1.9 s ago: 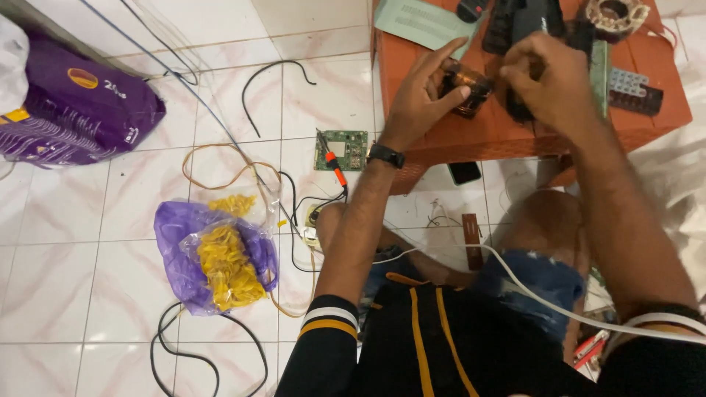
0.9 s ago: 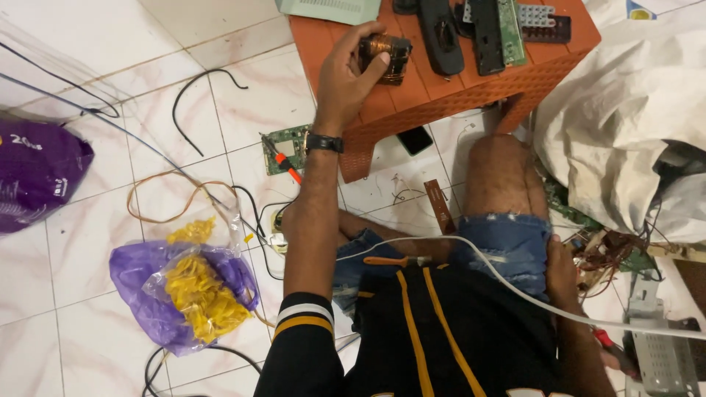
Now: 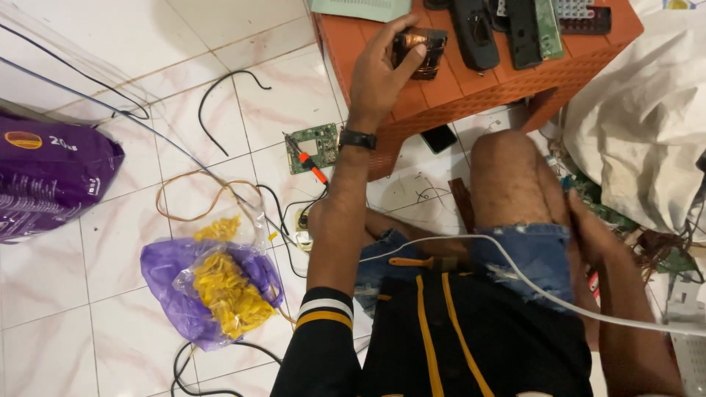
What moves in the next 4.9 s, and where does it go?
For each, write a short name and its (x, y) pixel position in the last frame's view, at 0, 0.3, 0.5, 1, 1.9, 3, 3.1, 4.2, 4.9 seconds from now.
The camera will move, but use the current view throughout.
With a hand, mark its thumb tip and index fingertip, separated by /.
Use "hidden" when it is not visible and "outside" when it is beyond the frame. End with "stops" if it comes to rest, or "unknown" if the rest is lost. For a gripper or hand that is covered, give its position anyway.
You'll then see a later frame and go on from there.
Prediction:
black motor stator with copper windings: (419, 52) (414, 53) (412, 51) (408, 47) (407, 58) (409, 59) (405, 58) (394, 56) (394, 55)
small dark gray curved core piece: hidden hidden hidden hidden hidden hidden hidden (584, 120) (566, 123)
thin copper wire: hidden hidden hidden hidden hidden hidden hidden (582, 133) (568, 131)
left hand: (421, 52)/(413, 16) (416, 52)/(406, 19) (413, 51)/(404, 16) (408, 47)/(399, 12) (412, 56)/(405, 25) (414, 58)/(404, 24) (410, 58)/(402, 24) (399, 53)/(382, 31) (384, 47)/(361, 23)
right hand: (573, 191)/(549, 205) (556, 133)/(541, 147) (550, 122)/(539, 134) (545, 140)/(538, 146) (547, 208)/(540, 215) (533, 171)/(532, 157) (530, 163)/(526, 159) (595, 135)/(585, 136) (580, 133)/(564, 117)

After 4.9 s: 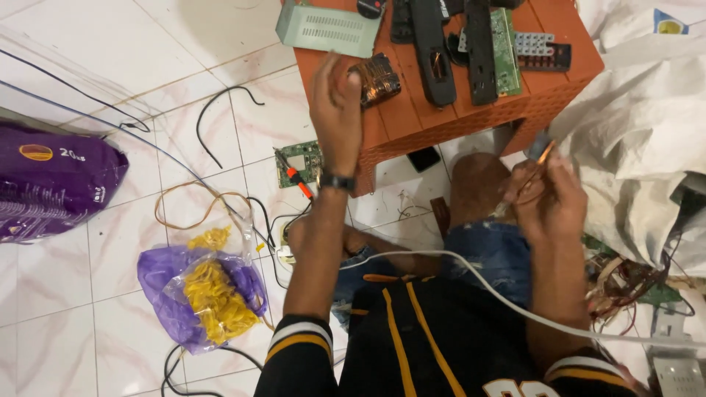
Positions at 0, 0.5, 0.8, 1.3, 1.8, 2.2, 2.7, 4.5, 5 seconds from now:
small dark gray curved core piece: (542, 148) (442, 170) (405, 166) (332, 142) (367, 154) (381, 180) (350, 170) (265, 172) (242, 184)
thin copper wire: (544, 156) (450, 173) (431, 182) (426, 164) (423, 161) (414, 164) (474, 158) hidden hidden
left hand: (356, 77)/(337, 53) (446, 179)/(438, 170) (406, 168)/(404, 164) (327, 149)/(331, 146) (367, 161)/(372, 149) (381, 191)/(378, 186) (352, 177)/(354, 169) (251, 174)/(264, 176) (229, 184)/(243, 186)
right hand: (555, 158)/(540, 141) (458, 179)/(455, 192) (457, 195)/(458, 198) (529, 196)/(526, 189) (484, 180)/(469, 164) (446, 151)/(438, 154) (525, 153)/(519, 167) unknown

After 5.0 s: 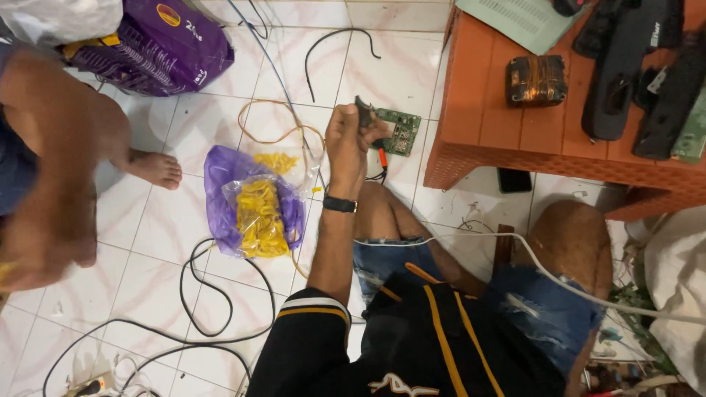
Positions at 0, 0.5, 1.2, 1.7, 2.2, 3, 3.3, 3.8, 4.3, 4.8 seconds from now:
small dark gray curved core piece: (362, 111) (467, 109) (411, 99) (380, 127) (461, 211) (456, 221) stops
thin copper wire: hidden hidden hidden hidden hidden (521, 207) (540, 182) (533, 158) (520, 134) (512, 139)
left hand: (349, 105)/(358, 114) (454, 102)/(458, 111) (399, 95)/(409, 102) (374, 125)/(378, 136) (457, 209)/(449, 208) (501, 166)/(521, 179) (514, 116)/(516, 132) (504, 65)/(514, 74) (473, 46)/(477, 56) (433, 23)/(446, 30)

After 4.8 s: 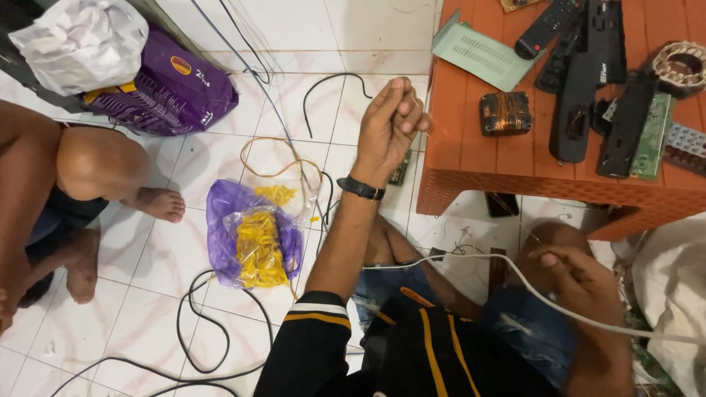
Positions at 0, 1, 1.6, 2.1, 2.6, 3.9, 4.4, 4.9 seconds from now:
thin copper wire: (477, 176) (481, 175) (493, 182) (505, 210) (517, 239) (540, 256) hidden hidden
left hand: (399, 84)/(410, 89) (398, 82)/(408, 77) (381, 89)/(389, 89) (330, 83)/(350, 94) (498, 183)/(525, 189) (283, 16)/(295, 41) (199, 13)/(214, 27) (423, 104)/(430, 124)
right hand: (545, 263)/(536, 257) (556, 261)/(543, 258) (603, 260)/(592, 260) (619, 267)/(604, 259) (531, 264)/(519, 262) unknown

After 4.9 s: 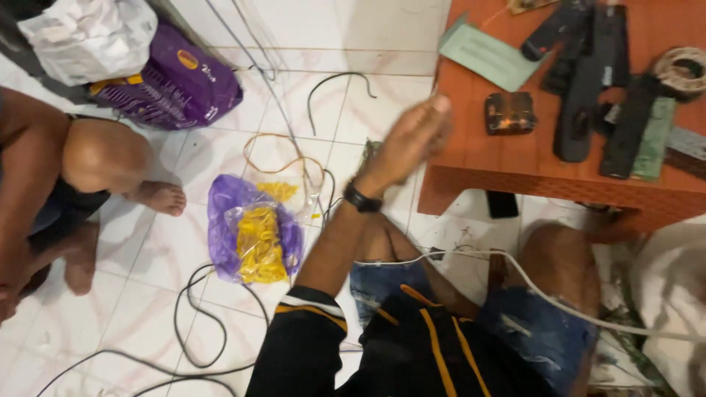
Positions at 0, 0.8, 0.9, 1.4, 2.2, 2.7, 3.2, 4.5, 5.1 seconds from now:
thin copper wire: hidden hidden hidden (481, 167) (476, 168) (481, 166) (479, 172) (464, 165) (512, 187)
left hand: (437, 105)/(444, 126) (464, 143)/(504, 149) (475, 146)/(518, 149) (482, 146)/(522, 141) (478, 135)/(515, 135) (474, 141)/(518, 143) (472, 167)/(476, 140) (327, 34)/(332, 39) outside
right hand: (680, 244)/(641, 284) (602, 167)/(588, 162) (530, 183)/(523, 176) (474, 178)/(484, 199) (461, 177)/(462, 175) (489, 171)/(472, 180) (488, 176)/(479, 180) (577, 261)/(561, 269) unknown

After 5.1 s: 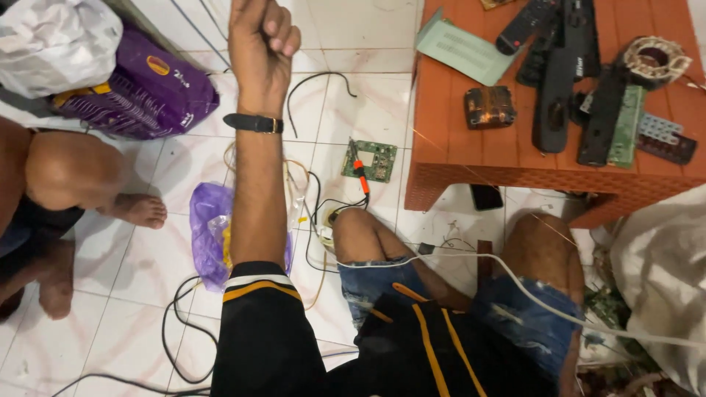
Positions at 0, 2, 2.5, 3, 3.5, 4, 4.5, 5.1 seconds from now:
thin copper wire: (485, 182) (507, 230) (507, 245) (510, 213) (515, 157) (510, 170) (493, 186) (582, 204)
left hand: outside outside outside (458, 66)/(461, 58) (536, 130)/(542, 135) (511, 146)/(513, 159) (499, 160)/(493, 173) (515, 147)/(503, 109)

